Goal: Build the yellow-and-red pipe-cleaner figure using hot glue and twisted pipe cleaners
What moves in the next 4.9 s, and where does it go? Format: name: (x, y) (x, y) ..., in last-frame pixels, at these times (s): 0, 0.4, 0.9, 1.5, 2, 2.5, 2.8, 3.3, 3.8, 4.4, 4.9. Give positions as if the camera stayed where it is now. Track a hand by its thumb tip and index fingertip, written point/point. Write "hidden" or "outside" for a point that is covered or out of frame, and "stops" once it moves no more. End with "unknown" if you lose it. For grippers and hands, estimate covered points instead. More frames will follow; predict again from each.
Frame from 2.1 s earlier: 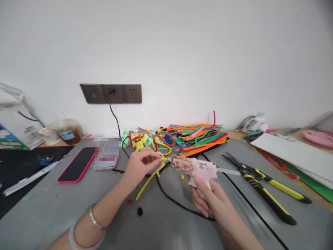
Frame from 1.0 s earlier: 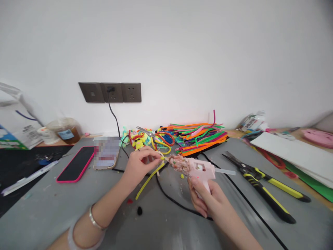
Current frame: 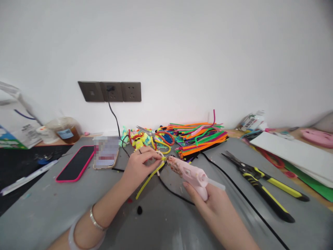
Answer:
pink hot glue gun: (193, 175) (231, 175) (228, 182) (225, 189) (229, 190) stops
small yellow fuzzy piece: (182, 176) (182, 176) (182, 176) (182, 176) (182, 176) (182, 176) (182, 176) (179, 171) (177, 167) (173, 170) (173, 172)
left hand: (159, 159)/(162, 160) (162, 157)/(159, 158) (164, 160)/(161, 161) (164, 160)/(162, 163) (163, 161)/(163, 162) (164, 162)/(163, 163) (164, 163)/(164, 163) (166, 165)/(166, 165) (170, 170)/(167, 171) (170, 172)/(168, 172) (173, 175)/(169, 174)
right hand: (182, 183)/(187, 190) (229, 174)/(214, 181) (231, 184)/(217, 200) (219, 189)/(215, 195) (223, 189)/(220, 201) (213, 197)/(217, 200) (185, 181)/(182, 176) (185, 178)/(183, 180) (179, 164)/(179, 169) (176, 165)/(175, 171) (176, 168)/(174, 173)

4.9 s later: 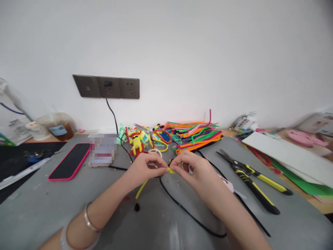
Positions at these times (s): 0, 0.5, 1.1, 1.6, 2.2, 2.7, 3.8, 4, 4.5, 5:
small yellow fuzzy piece: (171, 169) (170, 166) (170, 165) (168, 164) (167, 165) (164, 155) (155, 148) stops
left hand: (171, 172)/(167, 172) (168, 168)/(166, 168) (168, 166)/(164, 168) (168, 165)/(164, 167) (167, 166)/(164, 168) (163, 157)/(157, 159) (156, 150)/(151, 153) (155, 150)/(152, 153) stops
right hand: (174, 166)/(172, 171) (176, 163)/(175, 166) (177, 159)/(176, 164) (173, 162)/(172, 164) (173, 164)/(171, 167) (183, 154)/(182, 150) (158, 146)/(159, 150) (159, 147)/(159, 150) (158, 147)/(157, 152) (158, 147)/(158, 152)

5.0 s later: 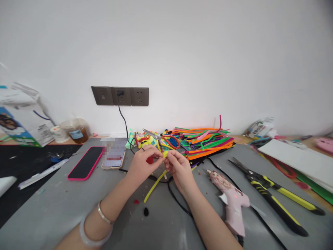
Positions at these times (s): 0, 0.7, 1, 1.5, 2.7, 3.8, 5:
long yellow pipe cleaner: (157, 182) (156, 182) (157, 181) (156, 182) (156, 183) (155, 183) (180, 189)
small yellow fuzzy piece: (165, 154) (165, 154) (165, 154) (167, 155) (161, 161) (162, 159) (184, 190)
left hand: (162, 157)/(161, 160) (161, 156)/(161, 160) (161, 156)/(162, 160) (160, 156)/(159, 157) (158, 161)/(159, 162) (159, 164)/(162, 155) (183, 194)/(186, 190)
right hand: (167, 153)/(167, 158) (165, 155)/(166, 158) (165, 154)/(166, 158) (167, 155)/(167, 159) (161, 161)/(161, 164) (162, 158)/(163, 162) (228, 203)/(241, 226)

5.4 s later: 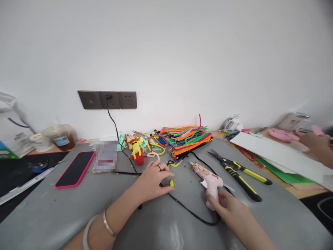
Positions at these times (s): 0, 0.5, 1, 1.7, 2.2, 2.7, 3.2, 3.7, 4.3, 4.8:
pink hot glue gun: (211, 183) (215, 175) (166, 152) (171, 155) (171, 155) (171, 154) (159, 154) (161, 154) stops
long yellow pipe cleaner: (169, 182) hidden hidden hidden hidden hidden hidden hidden (137, 180) (137, 180)
left hand: (173, 190)/(174, 178) (177, 182)/(179, 175) (167, 162)/(173, 175) (167, 159)/(163, 173) (166, 160)/(163, 175) (165, 159)/(163, 170) (163, 158)/(170, 168) (160, 156)/(167, 169) (162, 158)/(169, 172) (163, 158)/(168, 170)
right hand: (206, 193)/(217, 205) (208, 190)/(208, 194) (172, 171)/(174, 164) (175, 173)/(173, 166) (172, 173)/(170, 171) (170, 172)/(167, 173) (189, 166)/(176, 160) (171, 154)/(164, 148) (174, 157)/(168, 153) (175, 157)/(168, 151)

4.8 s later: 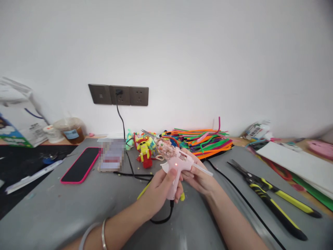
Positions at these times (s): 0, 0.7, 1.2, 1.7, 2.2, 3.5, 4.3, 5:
pink hot glue gun: (176, 163) (170, 159) (171, 161) (166, 160) stops
left hand: (176, 167)/(180, 181) (173, 163)/(177, 170) (172, 162)/(181, 173) (165, 161)/(178, 172) (163, 160)/(176, 173) stops
right hand: (192, 168)/(182, 157) (189, 157)/(188, 168) (190, 158)/(191, 169) (184, 148)/(185, 161) (181, 147)/(185, 161) (178, 147)/(183, 161) stops

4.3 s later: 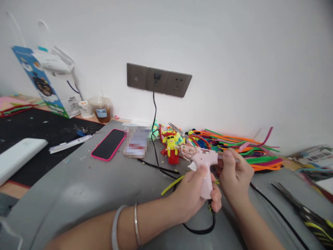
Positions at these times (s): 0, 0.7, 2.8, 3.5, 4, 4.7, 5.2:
left hand: (207, 164)/(214, 179) (205, 163)/(213, 179) (197, 157)/(213, 182) (195, 157)/(211, 182) (196, 158)/(211, 182) stops

